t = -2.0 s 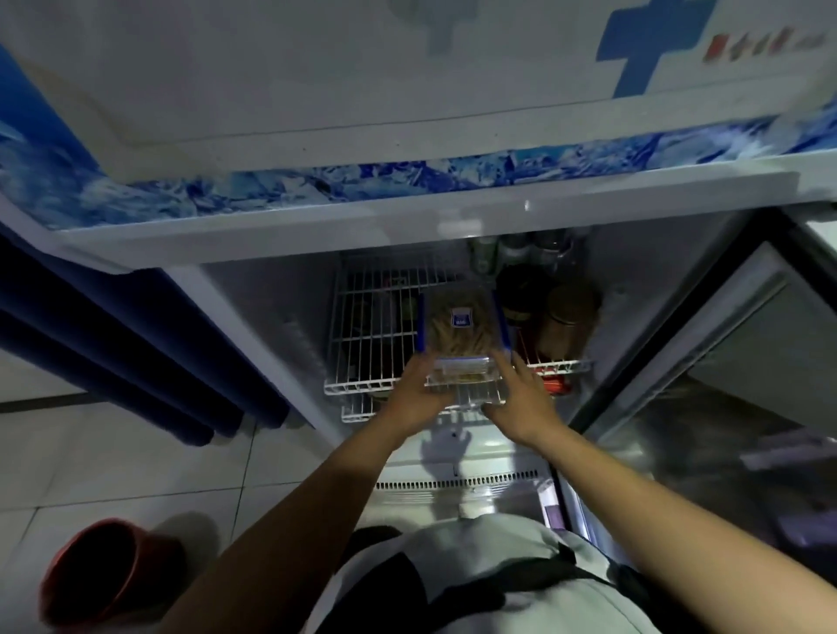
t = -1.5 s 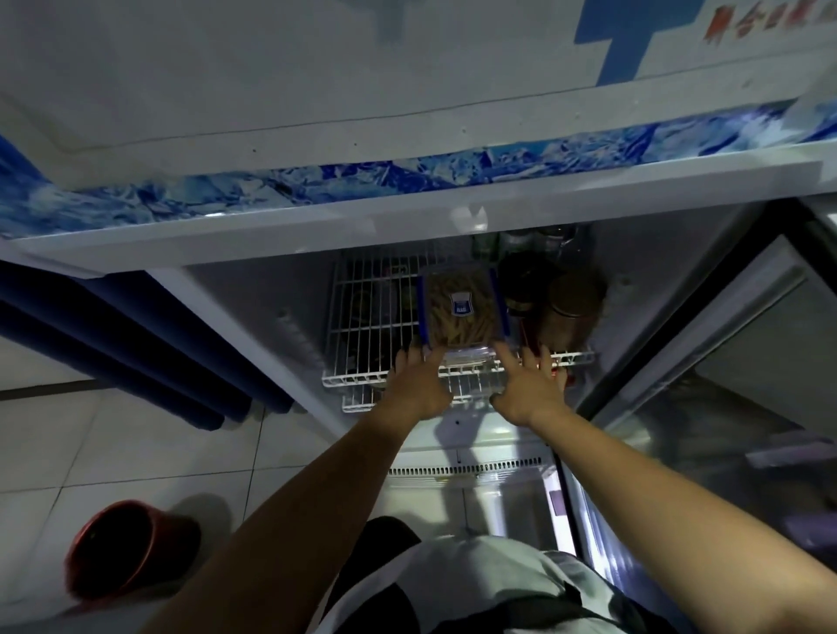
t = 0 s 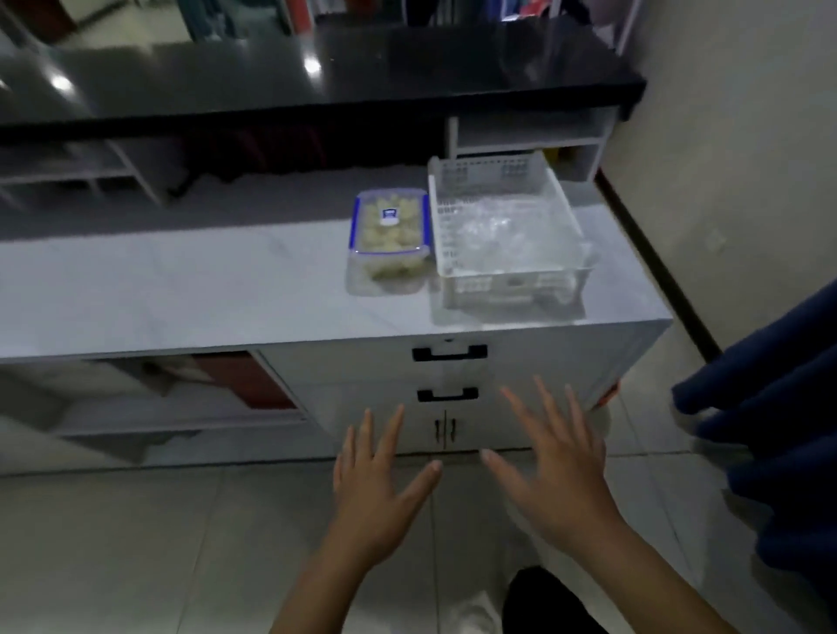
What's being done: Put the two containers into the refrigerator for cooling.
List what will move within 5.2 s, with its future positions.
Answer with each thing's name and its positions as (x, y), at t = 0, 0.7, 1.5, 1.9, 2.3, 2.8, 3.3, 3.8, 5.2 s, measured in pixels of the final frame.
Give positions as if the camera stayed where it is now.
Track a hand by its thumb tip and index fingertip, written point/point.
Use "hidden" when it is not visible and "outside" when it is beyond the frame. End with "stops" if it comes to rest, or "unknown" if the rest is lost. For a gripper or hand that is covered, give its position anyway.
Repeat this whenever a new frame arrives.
clear blue-clipped container of pale round food pieces: (390, 231) (390, 231) (315, 274) (348, 321) (508, 476) outside outside outside outside
left hand: (439, 465)/(403, 404) (359, 219)/(337, 211) (279, 258)/(286, 250) (298, 299)/(325, 284) (426, 442)/(482, 405) outside outside outside outside
right hand: (483, 449)/(506, 383) (379, 244)/(378, 208) (324, 271)/(346, 264) (326, 342)/(349, 341) (463, 538)/(515, 538) outside outside outside outside

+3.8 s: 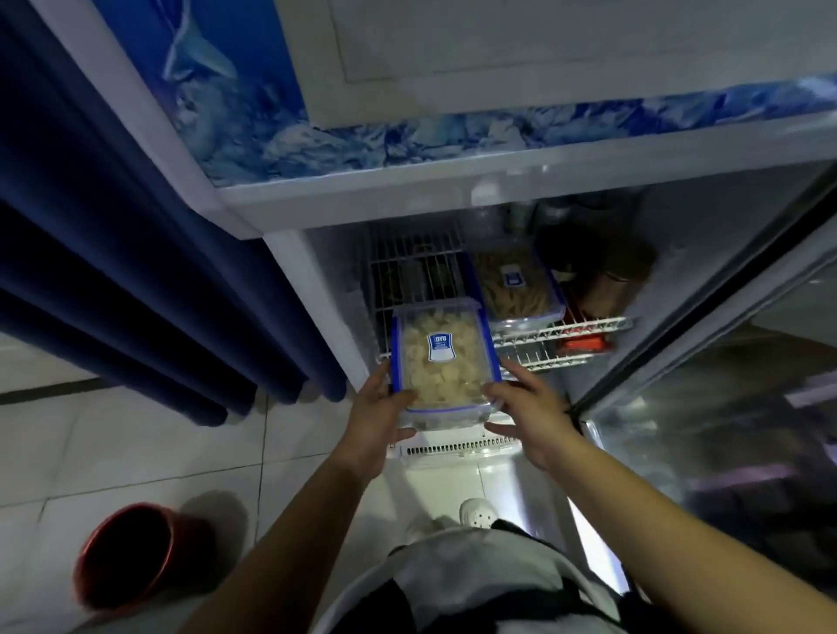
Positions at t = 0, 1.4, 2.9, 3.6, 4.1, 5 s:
clear blue-clipped container of pale round food pieces: (442, 357) (427, 311) (423, 294) (423, 294) (423, 294) hidden
glass refrigerator door: (739, 438) (739, 438) (739, 438) (795, 512) (810, 587) (545, 390)
left hand: (418, 394)/(403, 355) (422, 366)/(445, 312) (477, 408)/(473, 341) outside outside (421, 506)/(426, 401)
right hand: (481, 392)/(491, 358) (516, 360)/(510, 308) (521, 404)/(528, 342) unknown

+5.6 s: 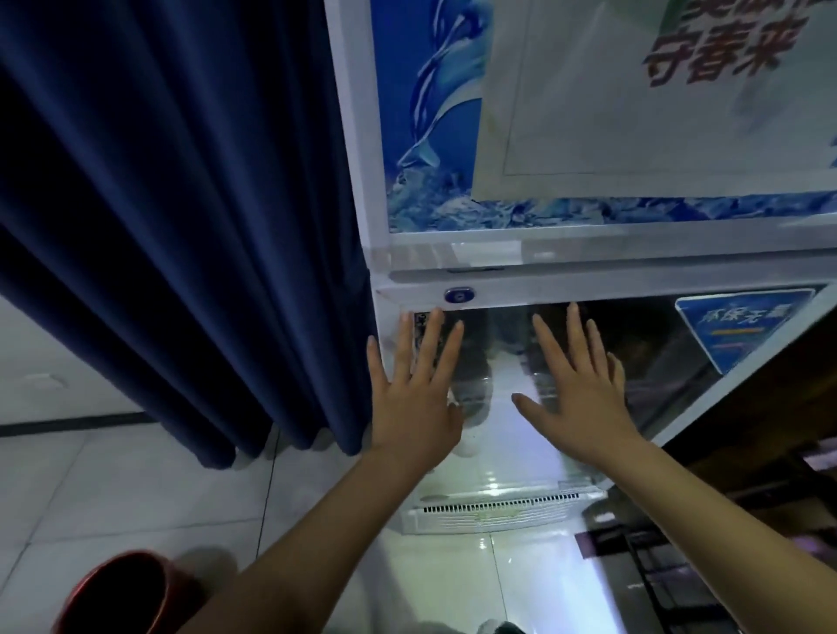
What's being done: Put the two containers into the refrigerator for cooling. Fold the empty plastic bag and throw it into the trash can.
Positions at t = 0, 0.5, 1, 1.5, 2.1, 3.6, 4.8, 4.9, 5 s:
glass refrigerator door: (562, 379) (519, 387) hidden hidden hidden hidden hidden hidden hidden
left hand: (459, 406)/(450, 326) (405, 629)/(331, 581) outside unknown
right hand: (513, 391)/(541, 314) (452, 583)/(427, 521) outside outside outside unknown

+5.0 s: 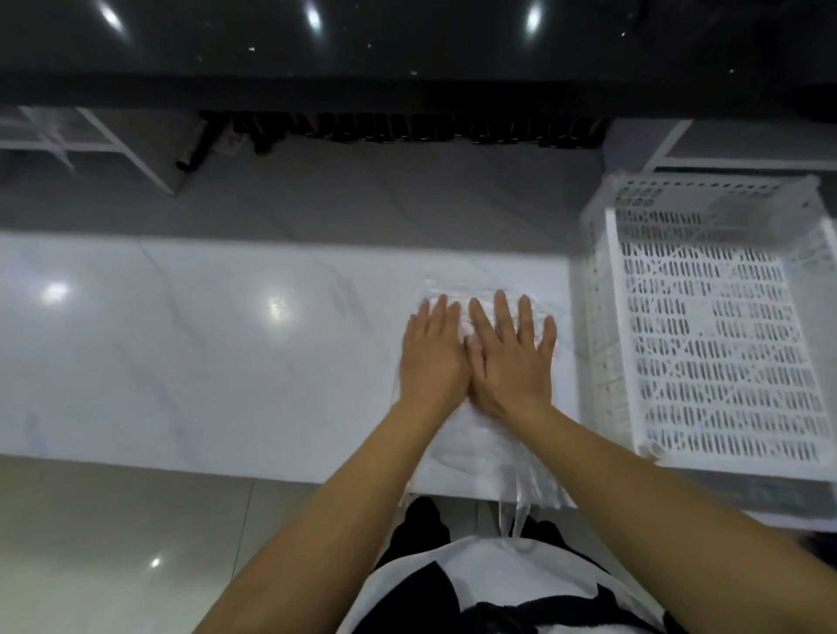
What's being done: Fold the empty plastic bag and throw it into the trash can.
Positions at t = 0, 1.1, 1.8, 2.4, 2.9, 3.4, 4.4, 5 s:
clear plastic bag: (480, 390) (466, 389) (441, 380) (429, 369) (428, 379) (444, 385) (434, 395) (514, 446)
left hand: (460, 335)/(453, 299) (422, 376)/(385, 333) (404, 393)/(403, 369) (435, 409)/(430, 335) (445, 400)/(430, 356) (475, 465)/(439, 407) (427, 348)/(424, 301) (510, 427)/(514, 408)
right hand: (470, 338)/(481, 299) (475, 410)/(486, 357) (446, 386)/(450, 342) (427, 404)/(424, 355) (405, 359)/(388, 332) (433, 337)/(433, 297) (438, 395)/(460, 320) (537, 452)/(545, 439)

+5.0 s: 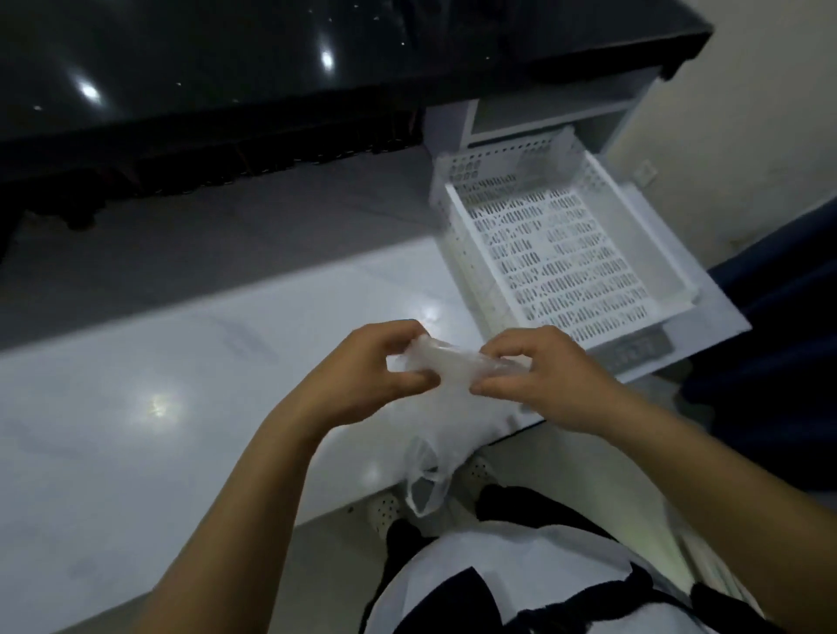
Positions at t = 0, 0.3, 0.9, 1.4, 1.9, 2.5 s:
clear plastic bag: (454, 399) (560, 407) outside (778, 351) (680, 309) (571, 321)
left hand: (443, 375)/(440, 357) (525, 377)/(532, 341) outside (796, 402)/(781, 352) (709, 331)/(670, 309) (604, 342)/(578, 326)
right hand: (472, 385)/(473, 371) (601, 381)/(604, 376) outside outside (777, 322)/(766, 313) (645, 326)/(637, 314)

